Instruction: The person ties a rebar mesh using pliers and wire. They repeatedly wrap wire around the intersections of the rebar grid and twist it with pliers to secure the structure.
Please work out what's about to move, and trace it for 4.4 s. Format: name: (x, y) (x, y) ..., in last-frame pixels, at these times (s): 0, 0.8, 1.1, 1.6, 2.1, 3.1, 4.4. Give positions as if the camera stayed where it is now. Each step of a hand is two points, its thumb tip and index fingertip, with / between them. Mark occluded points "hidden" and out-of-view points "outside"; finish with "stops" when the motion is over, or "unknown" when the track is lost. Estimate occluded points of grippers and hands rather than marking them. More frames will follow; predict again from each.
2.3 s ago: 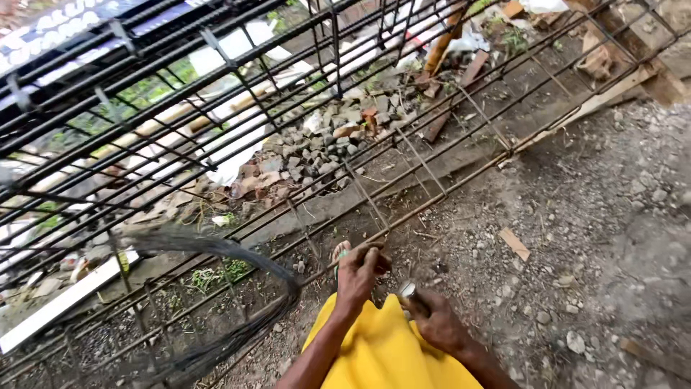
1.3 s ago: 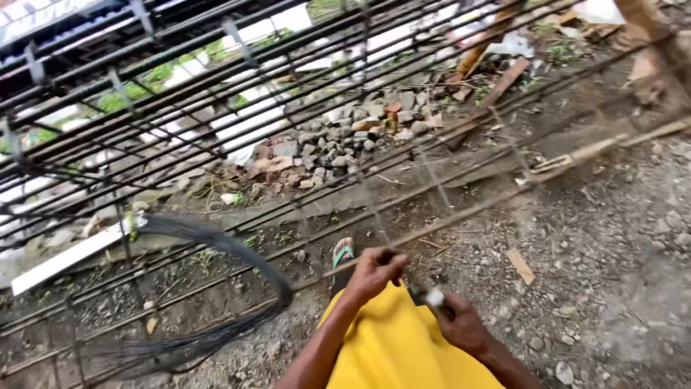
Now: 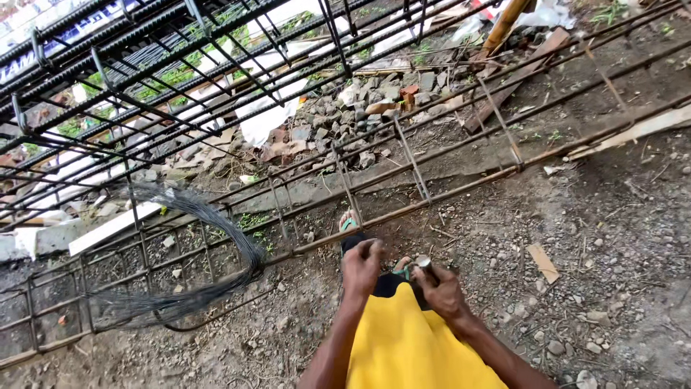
red-handled pliers: (429, 273) (384, 246) (383, 245) (379, 242) (381, 237) stops
left hand: (376, 242)/(381, 242) (346, 217)/(346, 207) (353, 221)/(356, 206) (359, 217)/(359, 221) (369, 246)/(372, 243) (366, 247)/(362, 238) (358, 231)/(348, 203)
right hand: (414, 272)/(413, 278) (376, 241)/(372, 236) (375, 242)/(372, 237) (374, 241)/(369, 235) (371, 242)/(365, 236) (370, 248)/(371, 249) (375, 242)/(375, 247)

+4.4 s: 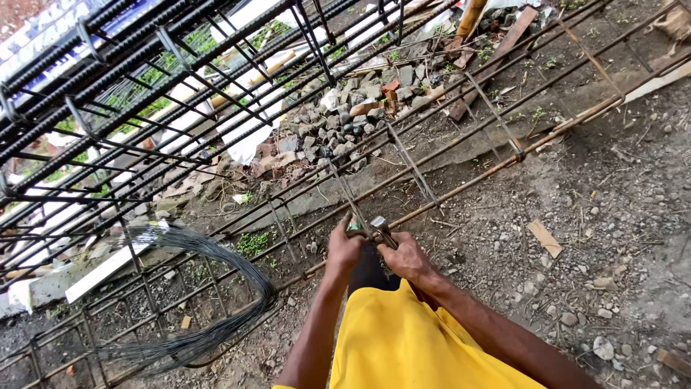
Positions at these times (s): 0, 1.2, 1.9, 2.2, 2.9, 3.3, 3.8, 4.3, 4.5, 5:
red-handled pliers: (389, 240) (390, 243) (396, 259) (390, 289) (418, 295) (395, 292) (400, 292) (398, 296) (393, 291) (393, 305)
left hand: (364, 243)/(349, 215) (359, 252)/(370, 244) (368, 246)/(366, 249) (369, 245)/(365, 252) (369, 245)/(360, 231) (371, 262)/(373, 258) (374, 265)/(377, 260) (401, 259)/(393, 264) (394, 251)/(393, 255) (390, 255)/(395, 256)
right hand: (383, 251)/(383, 255) (367, 251)/(373, 252) (378, 255)/(380, 262) (370, 270)/(374, 272) (386, 272)/(400, 282) (386, 290)/(385, 282) (386, 287)/(382, 277) (385, 292)/(384, 280) (386, 301)/(390, 285) (397, 327)/(390, 324)

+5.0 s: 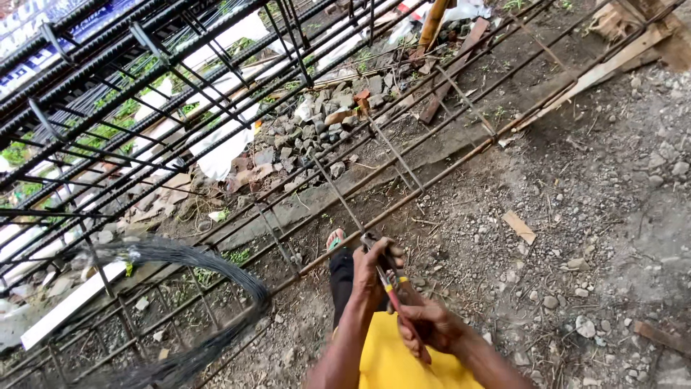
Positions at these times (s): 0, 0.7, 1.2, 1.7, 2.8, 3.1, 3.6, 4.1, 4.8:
red-handled pliers: (393, 290) (394, 275) (431, 276) (448, 275) (389, 237) (391, 236) (388, 204) (378, 197) (368, 198)
left hand: (386, 240)/(390, 242) (391, 237)/(387, 252) (414, 231)/(432, 243) (438, 269)/(433, 278) (337, 204)/(341, 202) (341, 198)/(343, 200) (346, 186)/(347, 197) (333, 179)/(320, 165) (338, 185)/(340, 185)
right hand: (399, 312)/(391, 310) (404, 299)/(407, 308) (434, 292)/(434, 314) (450, 286)/(444, 294) (366, 238)/(374, 246) (376, 236)/(378, 239) (369, 211)/(376, 218) (362, 205)/(368, 213) (358, 208)/(359, 214)

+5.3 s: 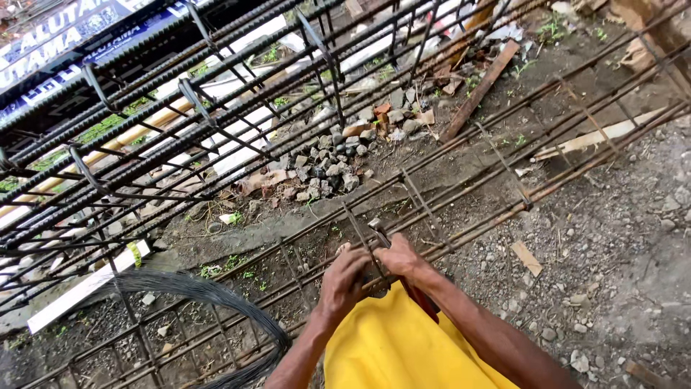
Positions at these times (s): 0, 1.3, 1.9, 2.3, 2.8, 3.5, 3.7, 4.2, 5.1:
red-handled pliers: (391, 246) (388, 242) (389, 244) (387, 236) (405, 250) (381, 247) (393, 254) (417, 227) (398, 219)
left hand: (366, 266)/(372, 260) (364, 254)/(359, 236) (362, 239)/(358, 232) (359, 242)/(358, 239) (365, 261)/(358, 242) (366, 249)/(357, 241) (364, 250)/(364, 244) (353, 239)/(358, 240) (351, 239)/(355, 240)
right hand: (381, 255)/(380, 258) (370, 253)/(384, 248) (380, 251)/(381, 256) (368, 250)/(377, 246) (376, 247)/(380, 250) (389, 256)/(387, 253) (359, 250)/(362, 251) (432, 263)/(418, 230) (420, 236)/(405, 226)

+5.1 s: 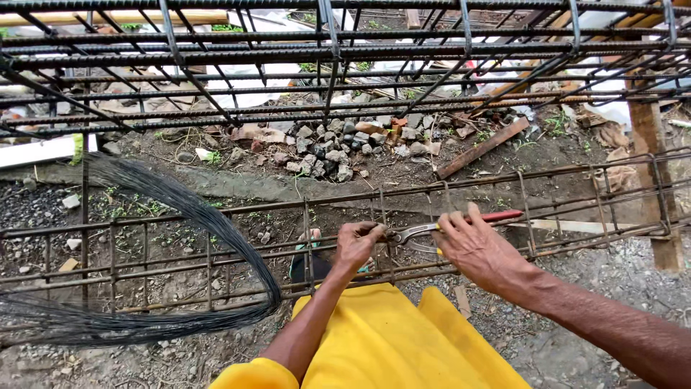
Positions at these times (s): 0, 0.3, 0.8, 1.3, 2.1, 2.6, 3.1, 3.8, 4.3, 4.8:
red-handled pliers: (443, 226) (444, 242) (446, 259) (455, 258) (458, 248) (478, 279) (468, 315) (458, 310) (449, 302) (436, 294)
left hand: (383, 227)/(384, 229) (394, 238)/(397, 231) (441, 264)/(432, 248) (440, 254)/(445, 240) (451, 251)/(442, 242) (486, 295)/(463, 273) (463, 338)/(478, 302) (435, 308)/(454, 290) (396, 235)/(398, 231) (376, 210)/(375, 207)
right hand: (459, 249)/(446, 235) (456, 261)/(462, 253) (451, 284)/(458, 259) (451, 265)/(476, 282) (488, 264)/(481, 245) (507, 290)/(504, 278) (490, 320)/(475, 307) (486, 321)/(479, 306) (490, 324)/(477, 307) (467, 324)/(459, 309)

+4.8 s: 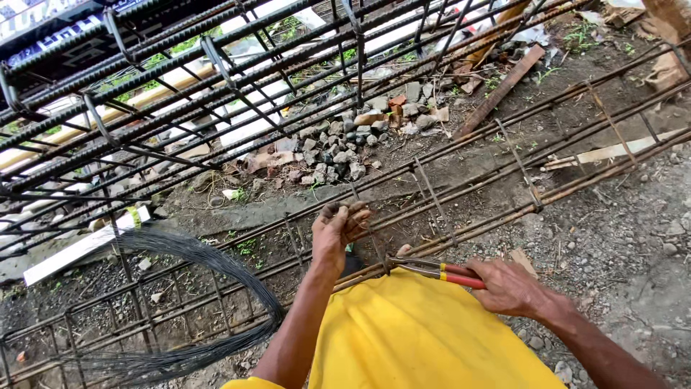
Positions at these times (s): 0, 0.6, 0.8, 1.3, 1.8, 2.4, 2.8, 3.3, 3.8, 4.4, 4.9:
red-handled pliers: (443, 271) (441, 277) (435, 250) (402, 233) (333, 251) (326, 235) (301, 243) (320, 248) (344, 241) (334, 247) (345, 243)
bundle of black tie wire: (274, 309) (274, 309) (266, 303) (254, 290) (286, 255) (296, 253) (288, 247) (301, 253) (309, 255) (306, 255) (312, 253)
left hand: (343, 208)/(343, 206) (267, 258)/(262, 254) (275, 297)/(261, 309) (282, 286)/(277, 294) (294, 257)/(297, 248) (316, 263)/(309, 251) (329, 263)/(324, 248) (323, 269)/(317, 246) (325, 264)/(316, 252) (325, 264)/(317, 250) (335, 260)/(313, 246)
right hand: (480, 295)/(471, 280) (465, 300)/(460, 290) (438, 276)/(445, 278) (386, 244)/(388, 248) (313, 252)/(325, 261) (310, 246)/(318, 251) (307, 266)/(318, 253) (314, 264)/(322, 268) (326, 253)/(329, 248) (317, 260)/(324, 262) (329, 256)/(331, 255)

